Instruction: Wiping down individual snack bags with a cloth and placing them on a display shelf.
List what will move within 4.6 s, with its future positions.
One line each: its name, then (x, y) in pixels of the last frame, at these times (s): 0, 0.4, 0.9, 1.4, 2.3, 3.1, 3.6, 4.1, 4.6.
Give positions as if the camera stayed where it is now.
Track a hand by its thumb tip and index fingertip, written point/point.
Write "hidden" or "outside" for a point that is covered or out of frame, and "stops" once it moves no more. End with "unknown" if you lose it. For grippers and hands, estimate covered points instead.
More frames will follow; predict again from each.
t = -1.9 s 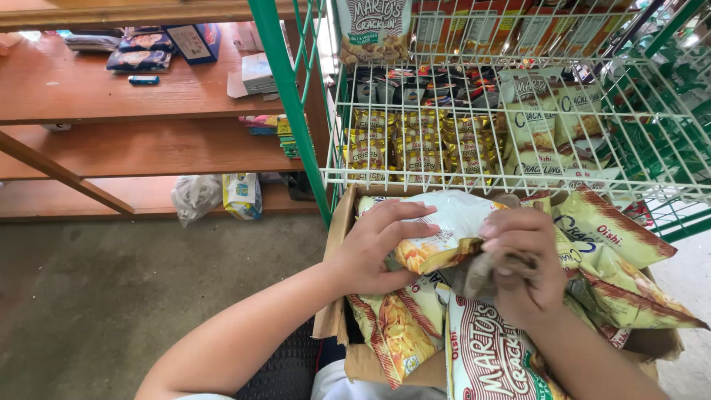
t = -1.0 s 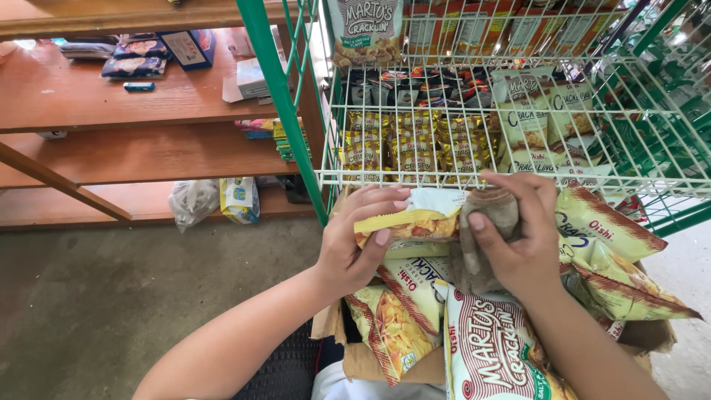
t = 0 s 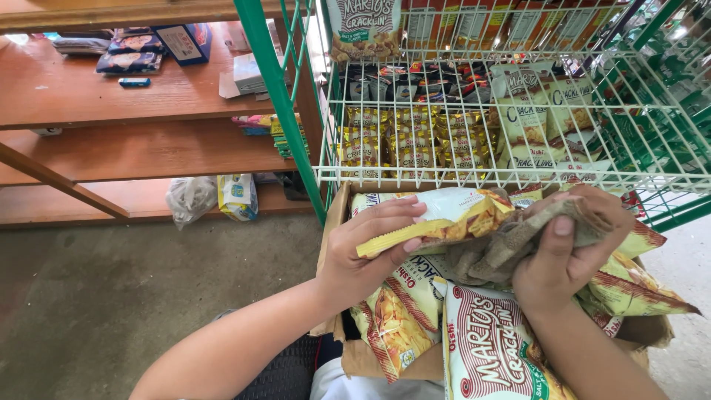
white Marty's Cracklin' snack bag: (444, 217) (443, 218) (435, 213) (437, 218) (432, 224) (405, 240) (414, 236) (420, 245) (409, 235)
brown wiping cloth: (513, 242) (507, 250) (482, 236) (486, 233) (465, 258) (454, 257) (464, 253) (478, 241) (458, 254)
left hand: (418, 245)/(420, 223) (413, 240)/(417, 217) (415, 232)/(422, 214) (419, 232)/(426, 215) (429, 255)/(442, 244) (385, 258)/(397, 252) (396, 272)/(402, 258) (399, 275)/(406, 261) (389, 261)/(397, 247)
right hand: (563, 219)/(588, 200) (569, 243)/(592, 226) (479, 208)/(491, 198) (484, 205)/(490, 184) (442, 242)/(447, 233) (433, 252)/(423, 237) (440, 255)/(456, 227) (463, 225)/(477, 226) (446, 245)/(435, 216)

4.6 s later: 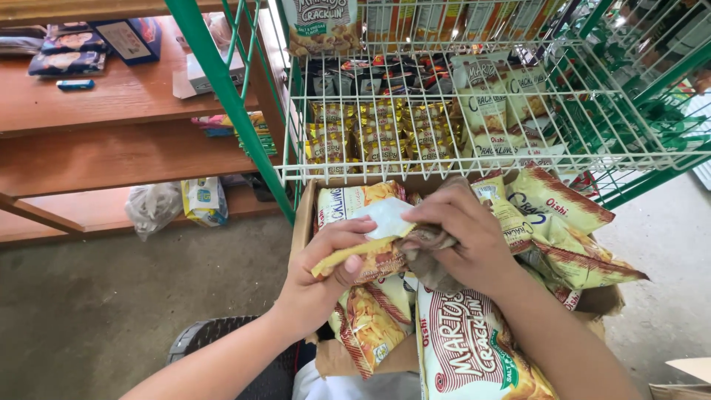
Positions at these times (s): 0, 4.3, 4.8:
white Marty's Cracklin' snack bag: (380, 233) (372, 221) (388, 224)
right hand: (417, 240)/(405, 213) (410, 234)/(419, 216) (424, 227)/(428, 220)

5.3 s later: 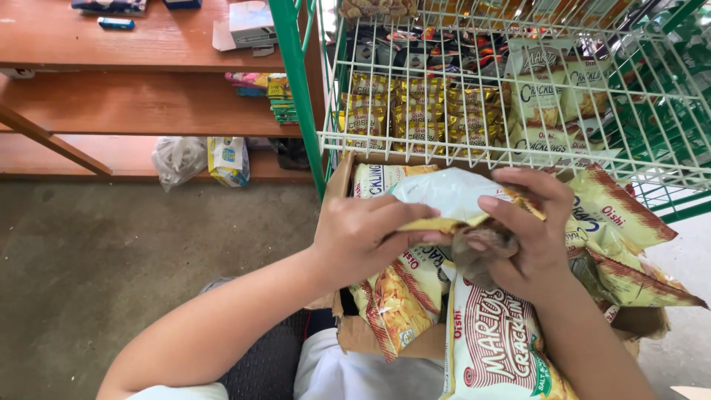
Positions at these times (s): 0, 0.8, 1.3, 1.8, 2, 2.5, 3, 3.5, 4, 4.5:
white Marty's Cracklin' snack bag: (453, 200) (462, 216) (442, 214) (454, 214) (444, 227) (429, 212) (428, 217) (444, 223) (472, 210) (450, 221)
brown wiping cloth: (480, 247) (504, 252) (470, 242) (462, 254) (465, 255) (476, 225) (467, 239) (493, 233) (468, 253) (455, 259)
left hand: (428, 231)/(428, 212) (428, 263)/(452, 189) (430, 249)/(444, 179) (445, 251)/(457, 180) (439, 256)/(454, 186) (430, 233)/(444, 179) (435, 244)/(438, 187) (454, 252)/(438, 167) (434, 278)/(463, 186) (428, 273)/(450, 197)
right hand: (479, 225)/(494, 194) (508, 247)/(529, 216) (467, 220)/(463, 180) (462, 253)/(486, 173) (452, 230)/(446, 194) (469, 205)/(477, 162) (456, 232)/(461, 170) (499, 190)/(496, 165) (459, 235)/(469, 219) (419, 269)/(457, 196)

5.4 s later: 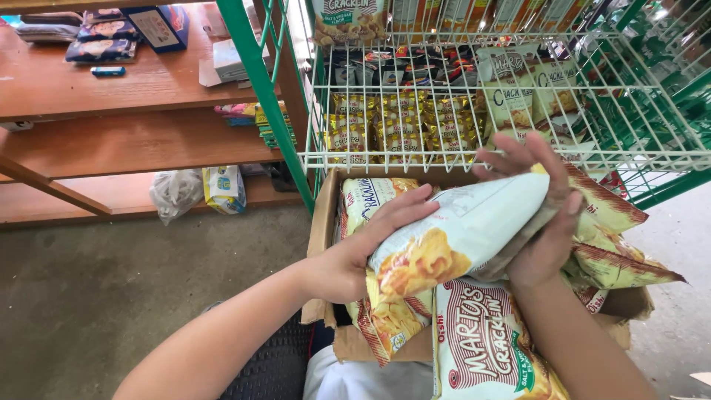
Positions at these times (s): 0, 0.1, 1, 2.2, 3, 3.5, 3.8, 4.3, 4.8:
white Marty's Cracklin' snack bag: (458, 231) (455, 230) (458, 232) (433, 229) (430, 226) (436, 236) (426, 238) (425, 241) (410, 236)
brown wiping cloth: (513, 251) (514, 244) (519, 258) (473, 240) (482, 248) (454, 272) (456, 256) (473, 246) (468, 243)
left hand: (396, 284)/(431, 205) (397, 285)/(431, 210) (409, 268)/(423, 225) (424, 264)/(425, 212) (329, 257)/(405, 194) (420, 272)/(431, 245) (414, 252)/(436, 214) (393, 242)/(422, 220) (359, 210)/(380, 223)
right hand: (582, 200)/(531, 137) (570, 204)/(514, 145) (601, 249)/(557, 202) (492, 180)/(475, 163) (484, 199)/(493, 189) (444, 253)/(443, 240) (469, 241)/(465, 223) (471, 189)/(464, 174) (462, 187)/(457, 163)

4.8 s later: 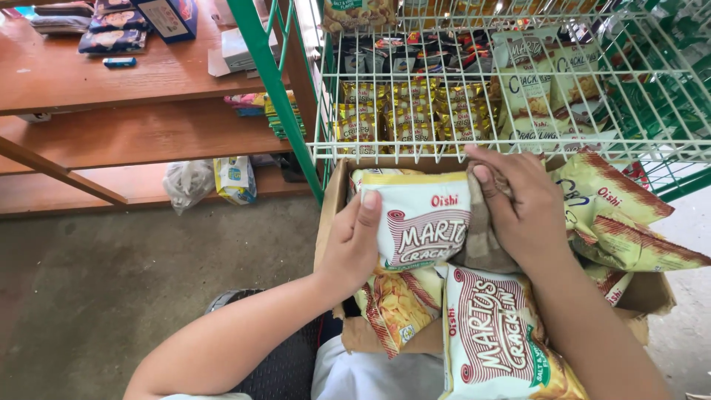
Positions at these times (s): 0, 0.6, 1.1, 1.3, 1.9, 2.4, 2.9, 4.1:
white Marty's Cracklin' snack bag: (422, 224) (423, 221) (408, 212) (412, 211) (413, 222) (412, 230) (423, 236) (422, 233)
brown wiping cloth: (482, 231) (495, 211) (484, 198) (488, 202) (475, 197) (473, 197) (503, 192) (502, 191)
left hand: (369, 197)/(392, 211) (372, 192)/(391, 217) (358, 183)/(381, 204) (358, 184)/(381, 206) (362, 191)/(382, 215) (367, 201)/(382, 227) (364, 251)/(407, 235) (406, 226)/(414, 220)
right hand: (477, 173)/(472, 148) (465, 260)/(474, 225) (419, 240)/(403, 235) (419, 244)/(405, 237) (455, 212)/(441, 196) (464, 209)/(447, 198) (482, 204)/(487, 188) (431, 231)/(429, 223)

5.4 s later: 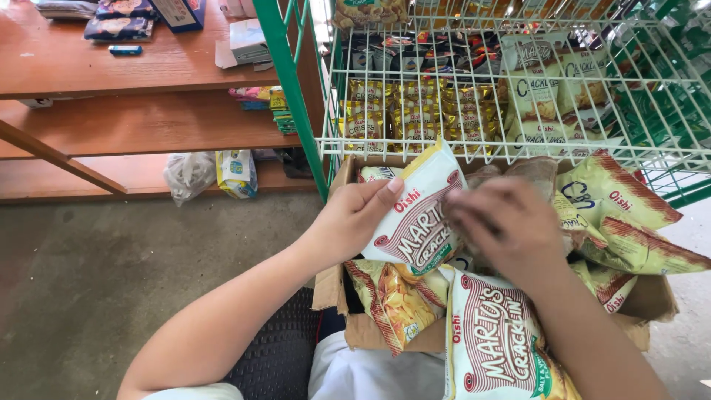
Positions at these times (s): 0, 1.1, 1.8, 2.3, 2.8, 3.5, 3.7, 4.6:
white Marty's Cracklin' snack bag: (417, 213) (443, 232) (458, 244) (445, 237) (456, 205) (488, 220) (480, 209) (478, 204)
brown wiping cloth: (513, 180) (494, 215) (500, 201) (532, 199) (543, 233) (539, 184) (598, 241) (561, 227)
left hand: (396, 188)/(405, 212) (424, 241)/(434, 208) (426, 260)/(472, 221) (425, 246)/(453, 205) (398, 216)/(400, 157) (415, 256)/(443, 210) (423, 245)/(440, 210) (441, 247)/(452, 200)
right hand: (454, 218)/(450, 199) (492, 189)/(502, 178) (496, 189)/(495, 211) (483, 221)/(471, 153) (609, 168)/(568, 137) (634, 246)/(635, 208) (624, 274)/(669, 215) (454, 254)/(444, 243)

